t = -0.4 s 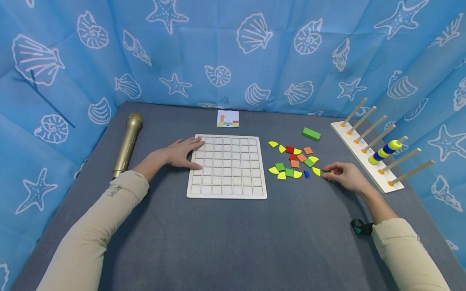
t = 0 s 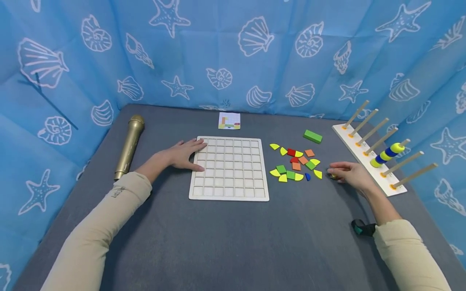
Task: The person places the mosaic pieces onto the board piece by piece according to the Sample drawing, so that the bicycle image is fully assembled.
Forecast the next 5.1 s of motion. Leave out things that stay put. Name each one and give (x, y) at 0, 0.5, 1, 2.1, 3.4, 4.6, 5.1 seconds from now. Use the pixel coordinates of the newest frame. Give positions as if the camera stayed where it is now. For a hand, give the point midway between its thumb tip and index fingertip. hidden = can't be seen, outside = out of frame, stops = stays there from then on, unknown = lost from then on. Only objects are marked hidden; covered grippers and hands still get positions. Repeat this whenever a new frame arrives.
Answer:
yellow quarter-circle tile: (333, 175) (312, 162) (281, 158) (233, 155) (222, 157) stops
right hand: (332, 168) (317, 160) (286, 158) (239, 155) (227, 154) (253, 145) (283, 143)

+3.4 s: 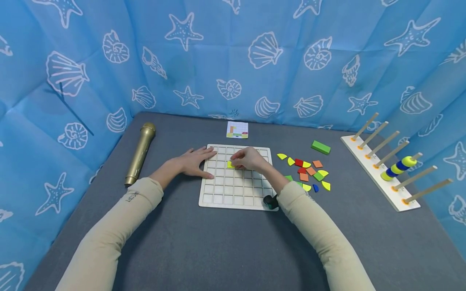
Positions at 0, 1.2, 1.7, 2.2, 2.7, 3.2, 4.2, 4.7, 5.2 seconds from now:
right hand: (235, 162) (261, 153) (291, 152) (308, 159) (309, 163) (307, 171) (305, 177) (308, 176) (302, 168)

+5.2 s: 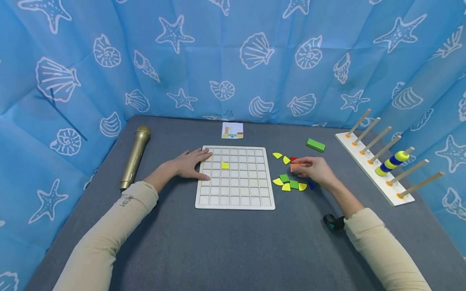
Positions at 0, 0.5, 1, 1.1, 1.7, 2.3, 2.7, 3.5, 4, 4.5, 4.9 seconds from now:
orange square tile: (295, 168) (275, 165) (251, 165) (246, 164) (225, 162) (220, 165) stops
right hand: (296, 166) (280, 164) (257, 162) (252, 162) (231, 160) (224, 162) (226, 162) (222, 162) (227, 156) (224, 158) (223, 160)

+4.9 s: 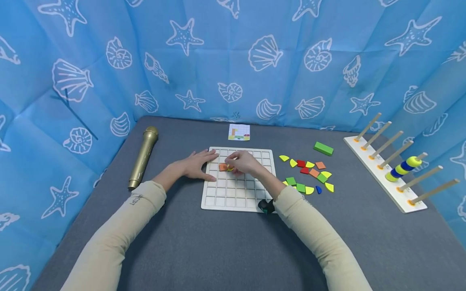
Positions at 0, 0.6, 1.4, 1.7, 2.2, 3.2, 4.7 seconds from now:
orange square tile: (314, 173) (314, 173) (314, 173) hidden hidden (313, 173) (267, 169)
right hand: (230, 161) (224, 163) (259, 155) (284, 152) (312, 152) (315, 170) (274, 166)

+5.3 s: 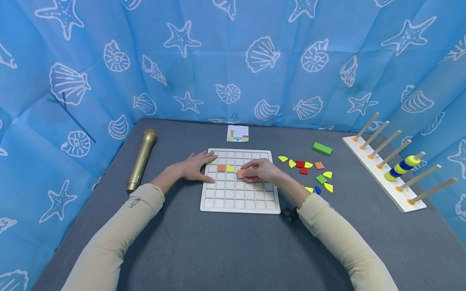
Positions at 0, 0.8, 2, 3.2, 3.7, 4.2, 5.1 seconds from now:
orange square tile: (241, 174) (222, 175) stops
orange square tile: (319, 166) (319, 166) (319, 166) (319, 166) (321, 164) (314, 160) (257, 174)
right hand: (247, 171) (228, 173) (274, 157) (323, 157) (322, 162) (317, 158) (262, 172)

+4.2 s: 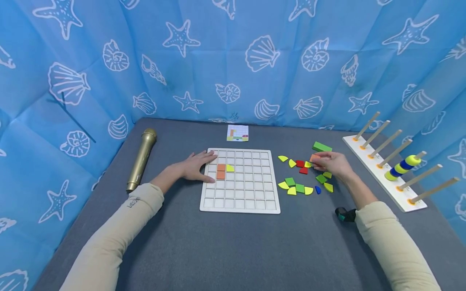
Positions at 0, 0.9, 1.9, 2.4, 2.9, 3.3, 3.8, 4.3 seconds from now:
orange square tile: (314, 160) (257, 174) (221, 184) stops
right hand: (317, 157) (261, 172) (226, 182) (228, 179) (253, 174) (287, 171) (305, 180) (309, 188)

